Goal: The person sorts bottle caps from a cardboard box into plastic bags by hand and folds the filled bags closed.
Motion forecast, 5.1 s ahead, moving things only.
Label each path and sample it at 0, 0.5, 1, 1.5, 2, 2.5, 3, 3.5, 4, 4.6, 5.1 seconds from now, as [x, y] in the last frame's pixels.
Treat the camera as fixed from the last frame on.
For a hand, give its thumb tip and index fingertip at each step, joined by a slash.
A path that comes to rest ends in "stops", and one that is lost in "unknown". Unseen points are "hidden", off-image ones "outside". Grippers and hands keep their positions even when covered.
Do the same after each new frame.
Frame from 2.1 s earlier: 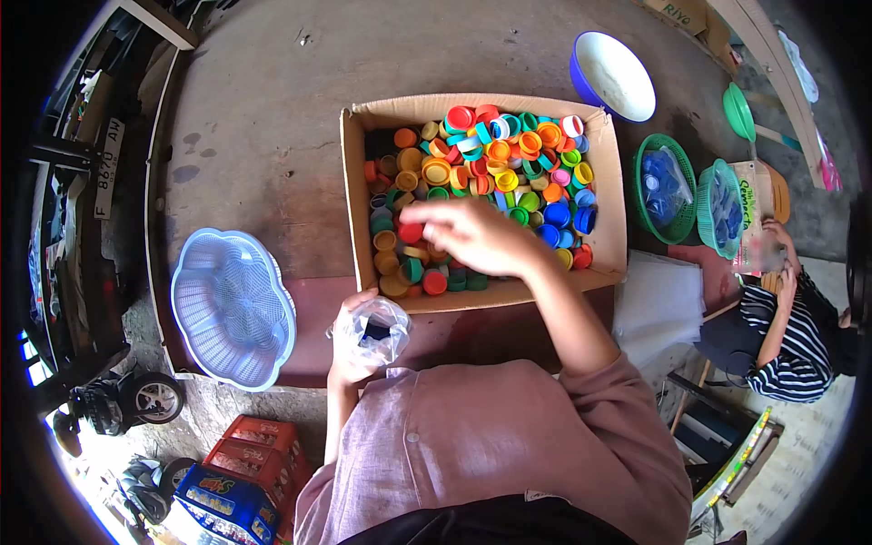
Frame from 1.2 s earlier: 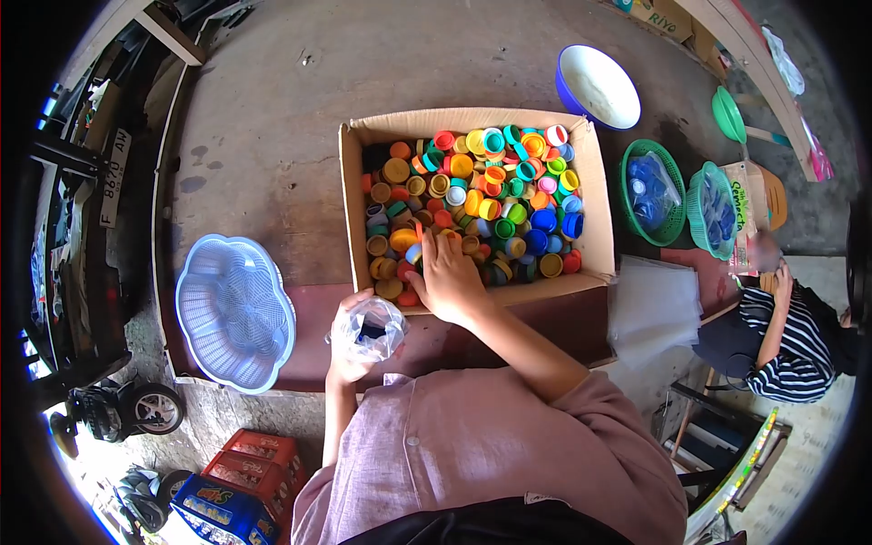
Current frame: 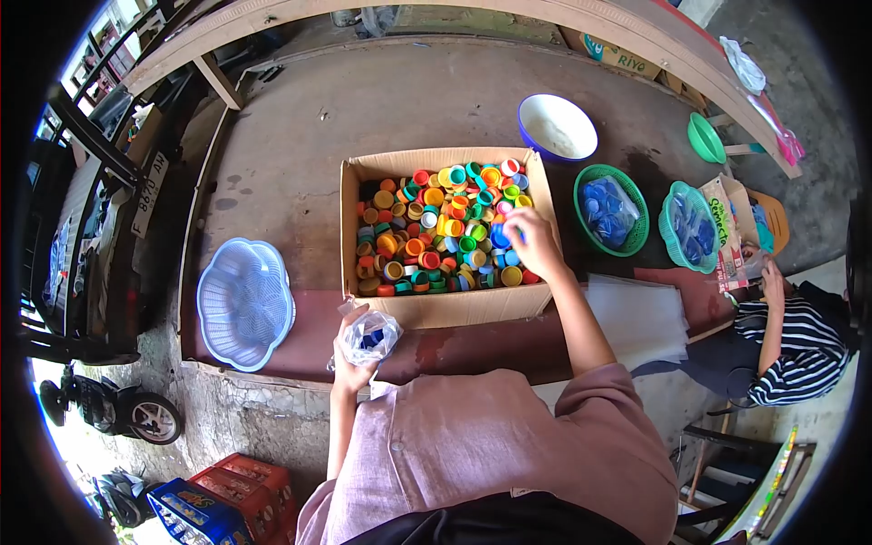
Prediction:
clear plastic bag with blue caps: [369, 338] [392, 354] [395, 346] [403, 347] [407, 344] [407, 343] [414, 344] [407, 352] [389, 332] [372, 318] [371, 322]
dark blue bottle cap: [519, 234] [405, 357] hidden hidden hidden hidden hidden hidden hidden hidden hidden
dark blue bottle cap: hidden [534, 244] [528, 243] [405, 346] hidden hidden hidden hidden hidden hidden hidden
dark blue bottle cap: hidden hidden hidden [530, 244] [526, 236] [418, 341] hidden hidden hidden hidden hidden
dark blue bottle cap: [500, 237] [500, 237] [500, 237] [500, 237] [500, 237] [500, 237] [501, 237] [415, 354] hidden hidden hidden
left hand: [386, 342]/[366, 304] [418, 362]/[398, 316] [413, 358]/[388, 307] [418, 361]/[396, 308] [422, 358]/[398, 304] [430, 356]/[401, 300] [433, 356]/[399, 300] [435, 362]/[399, 303] [398, 334]/[385, 305] [381, 315]/[374, 291] [379, 322]/[374, 307]
right hand: [506, 228]/[506, 226] [406, 354]/[404, 342] [524, 246]/[528, 229] [443, 325]/[437, 306] [521, 244]/[527, 244] [432, 346]/[432, 339] [505, 225]/[512, 222] [418, 344]/[420, 333] [465, 188]/[475, 167] [412, 269]/[412, 246] [481, 169]/[490, 177]

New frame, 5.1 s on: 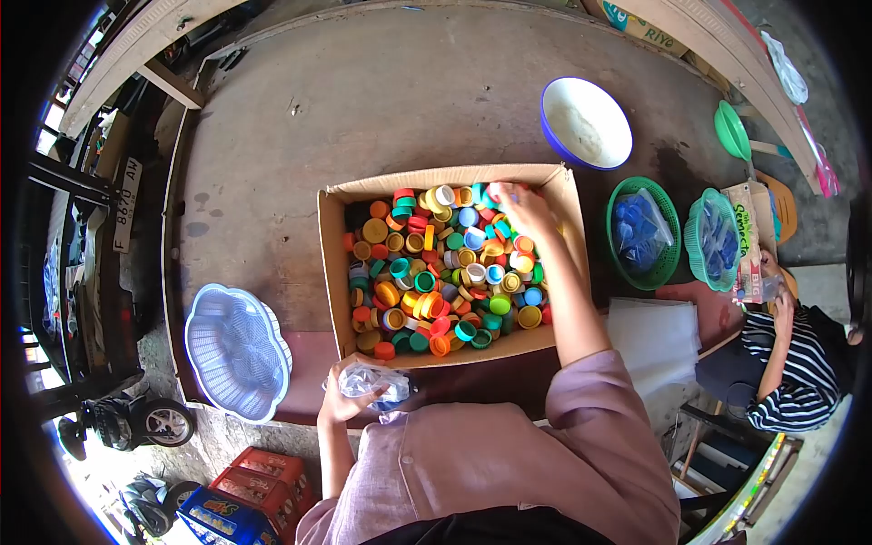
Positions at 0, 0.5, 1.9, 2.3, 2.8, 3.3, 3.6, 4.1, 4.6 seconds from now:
cardboard box of bottle caps: [452, 264] [452, 264] [445, 278] [445, 288] [453, 277] [453, 269] stops
clear plastic bag with blue caps: [376, 386] [376, 385] [284, 366] [279, 362] [290, 355] [363, 420] [371, 411] [378, 407] [376, 405]
left hand: [385, 388]/[378, 365] [386, 385]/[378, 364] [322, 302]/[314, 296] [320, 312]/[311, 302] [318, 312]/[311, 293] [336, 396]/[345, 380] [343, 405]/[350, 366] [405, 423]/[361, 369] [394, 413]/[375, 385]
right hand: [496, 183]/[505, 186] [408, 270]/[426, 245] [568, 263]/[574, 272] [569, 275]/[574, 283] [564, 243]/[581, 228] [453, 299]/[426, 257] [486, 244]/[479, 222] [493, 346]/[476, 328] [462, 253]/[439, 223]

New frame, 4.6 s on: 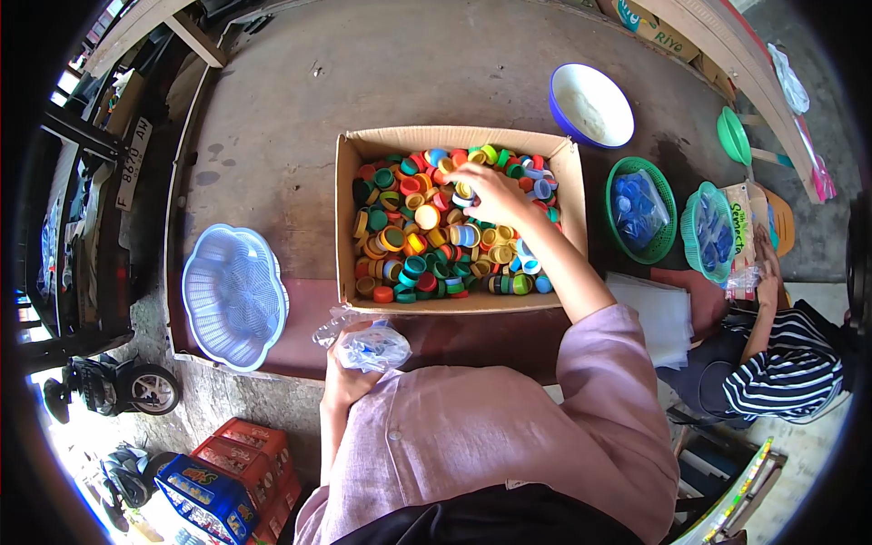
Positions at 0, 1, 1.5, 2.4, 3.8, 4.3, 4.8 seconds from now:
clear plastic bag with blue caps: [372, 349] [374, 349] [377, 351] [368, 353] [456, 418] [476, 390] [466, 374]
left hand: [390, 359]/[373, 328] [389, 361]/[374, 329] [389, 364]/[378, 336] [378, 364]/[367, 336] [431, 414]/[440, 390] [431, 404]/[426, 385] [438, 388]/[448, 365]
right hand: [468, 208]/[449, 177] [483, 257]/[479, 253] [439, 217]/[428, 199] [487, 240]/[470, 221] [513, 423]/[510, 424] [562, 392]/[568, 330] [559, 391]/[573, 354]

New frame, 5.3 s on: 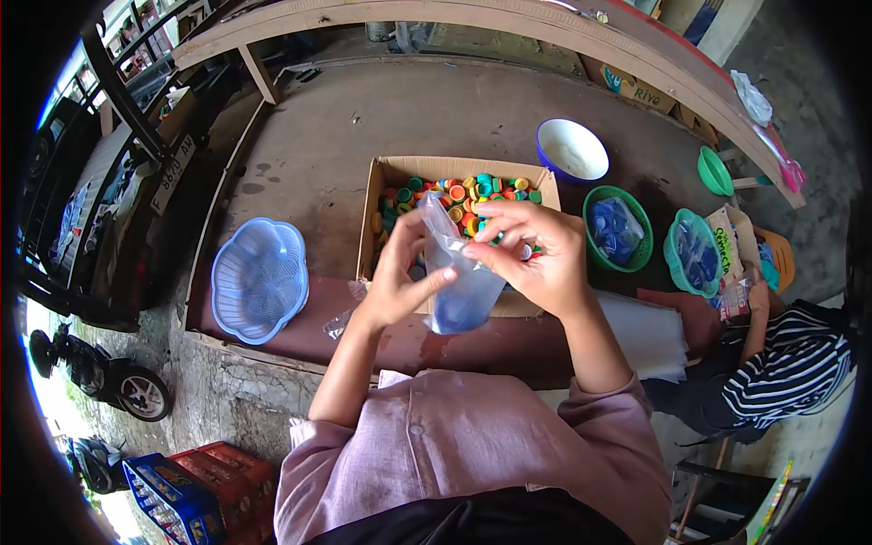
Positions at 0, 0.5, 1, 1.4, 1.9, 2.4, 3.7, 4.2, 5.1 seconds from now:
clear plastic bag with blue caps: [459, 277] [468, 289] [439, 383] [474, 435] [447, 436] [457, 359] [530, 365] [540, 356] [567, 347]
left hand: [456, 271]/[433, 207] [451, 238]/[445, 231] [396, 366]/[400, 353] [400, 458]/[414, 456] [392, 437]/[388, 437] [442, 398]/[443, 369] [506, 372]/[501, 372] [515, 351]/[508, 358] [542, 346]/[543, 334]
right hand: [477, 245]/[481, 205] [508, 285]/[507, 255] [484, 407]/[490, 400] [523, 429]/[541, 421] [447, 447]/[465, 362] [468, 377]/[468, 364] [537, 380]/[533, 382] [552, 376]/[545, 373] [585, 374]/[615, 351]

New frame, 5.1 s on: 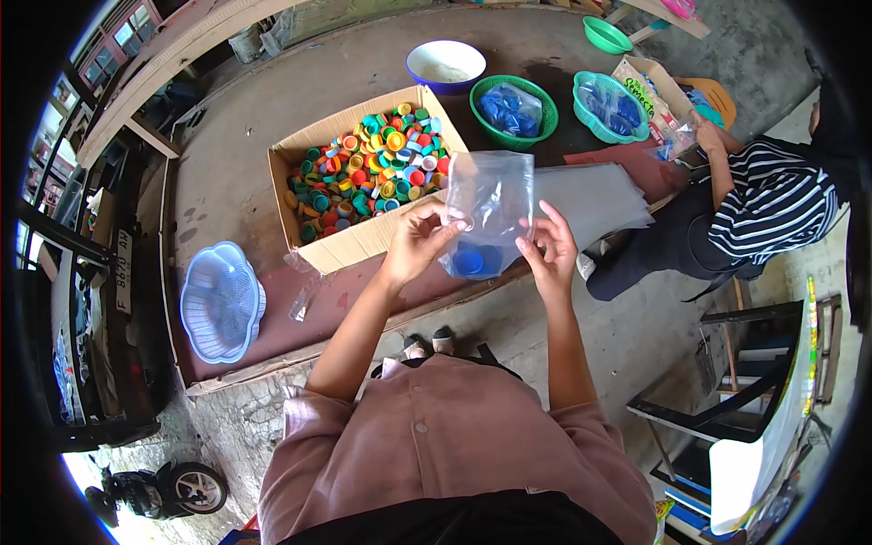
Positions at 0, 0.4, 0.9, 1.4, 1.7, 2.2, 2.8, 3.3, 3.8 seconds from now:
clear plastic bag with blue caps: [486, 215] [493, 219] [500, 277] [501, 279] [499, 283] [494, 284] [491, 286] [494, 279] [492, 278]
left hand: [461, 224]/[455, 213] [458, 202]/[455, 196] [465, 295]/[470, 284] [478, 302]/[477, 299] [467, 304]/[466, 287] [464, 315]/[470, 287] [459, 301]/[460, 291] [471, 304]/[473, 294] [469, 312]/[474, 277]
right hand: [518, 234]/[540, 201] [527, 207]/[525, 197] [532, 301]/[531, 298] [543, 302]/[546, 291] [536, 312]/[535, 305] [524, 328]/[526, 314] [519, 324]/[521, 315] [526, 309]/[529, 294] [514, 311]/[519, 289]

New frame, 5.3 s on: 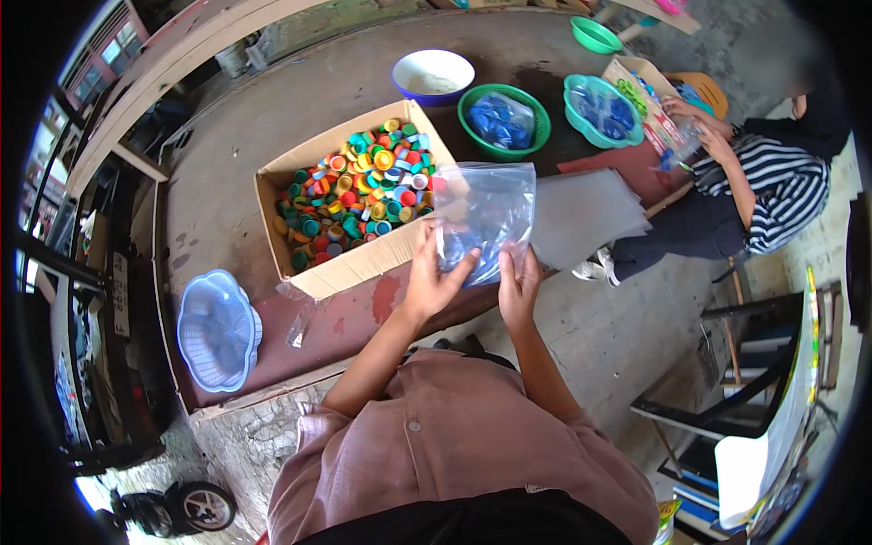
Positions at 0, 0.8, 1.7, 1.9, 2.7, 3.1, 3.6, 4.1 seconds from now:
clear plastic bag with blue caps: [484, 222] [367, 198] [355, 196] [357, 196] [358, 193] [362, 180] [356, 184] [373, 221]
left hand: [474, 249]/[463, 229] [333, 183]/[337, 178] [313, 179]/[300, 170] [308, 175]/[290, 166] [337, 193]/[335, 186] [334, 192]/[338, 196] [325, 204]/[329, 212] [339, 254]/[335, 254]
right hand: [503, 248]/[503, 236] [384, 174]/[382, 175] [382, 172]/[378, 168] [380, 173]/[378, 170] [379, 166]/[376, 166] [391, 158]/[389, 157] [392, 160]/[387, 170] [413, 216]/[409, 205]

